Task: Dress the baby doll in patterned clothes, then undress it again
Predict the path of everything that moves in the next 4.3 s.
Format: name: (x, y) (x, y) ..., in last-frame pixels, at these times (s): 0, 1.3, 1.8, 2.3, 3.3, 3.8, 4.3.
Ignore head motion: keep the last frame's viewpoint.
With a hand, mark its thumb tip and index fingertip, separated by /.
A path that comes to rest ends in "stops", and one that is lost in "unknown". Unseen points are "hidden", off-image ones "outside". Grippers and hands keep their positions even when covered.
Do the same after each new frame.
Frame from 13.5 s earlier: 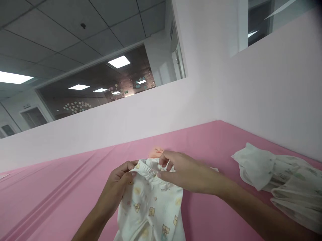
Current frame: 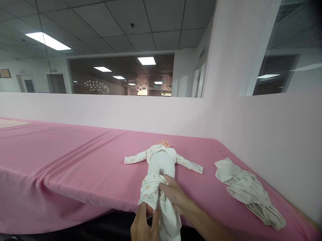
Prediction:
white patterned baby pants: (159, 199) hidden (162, 198) (169, 188) (169, 185) (168, 183) (165, 187)
baby doll in a white top: (162, 162) (165, 162) (169, 161) (173, 156) stops
left hand: (155, 207)/(153, 210) (148, 205)/(139, 196) (147, 204)/(142, 194) (168, 160)/(165, 162) (166, 165)/(158, 162) (164, 156)/(159, 157) (160, 165)/(159, 160)

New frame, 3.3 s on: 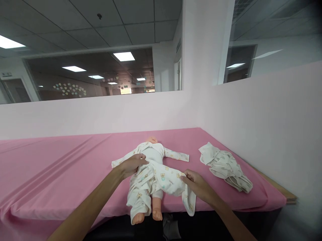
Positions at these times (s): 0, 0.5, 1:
left hand: (150, 163)/(143, 162) (148, 155)/(143, 157) (144, 165)/(143, 160)
right hand: (182, 176)/(188, 182) (180, 170)/(183, 177) (146, 163)/(148, 170)

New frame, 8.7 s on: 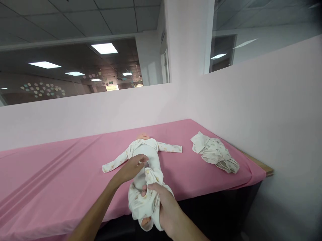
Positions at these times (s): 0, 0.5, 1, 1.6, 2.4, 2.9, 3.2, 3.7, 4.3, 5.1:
white patterned baby pants: (147, 202) (150, 204) (153, 207) (163, 203) (163, 203) (161, 202) (167, 198) (175, 187) (169, 185) (162, 193)
left hand: (144, 161)/(147, 163) (149, 181)/(166, 177) (163, 173)/(167, 168) (159, 184)/(165, 179) (163, 184)/(168, 177) (163, 186)/(169, 179) (166, 185)/(173, 182) (165, 197)/(169, 193) (165, 180)/(164, 189) (163, 182)/(166, 177)

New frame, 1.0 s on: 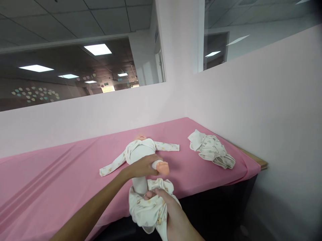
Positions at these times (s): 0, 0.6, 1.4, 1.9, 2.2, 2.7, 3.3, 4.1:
white patterned baby pants: (150, 209) (161, 204) (161, 204) (158, 204) (164, 199) (172, 187) (166, 185) (160, 194)
left hand: (160, 174)/(164, 168) (157, 185)/(163, 180) (160, 185)/(166, 178) (160, 187)/(166, 180) (163, 186)/(170, 182) (162, 198)/(167, 193) (162, 181)/(161, 190) (160, 183)/(163, 178)
right hand: (156, 187)/(153, 192) (169, 187)/(164, 181) (162, 180)/(159, 186) (160, 190)/(162, 187) (163, 180)/(162, 184) (164, 179)/(160, 178) (162, 182)/(170, 194) (166, 187)/(165, 187)

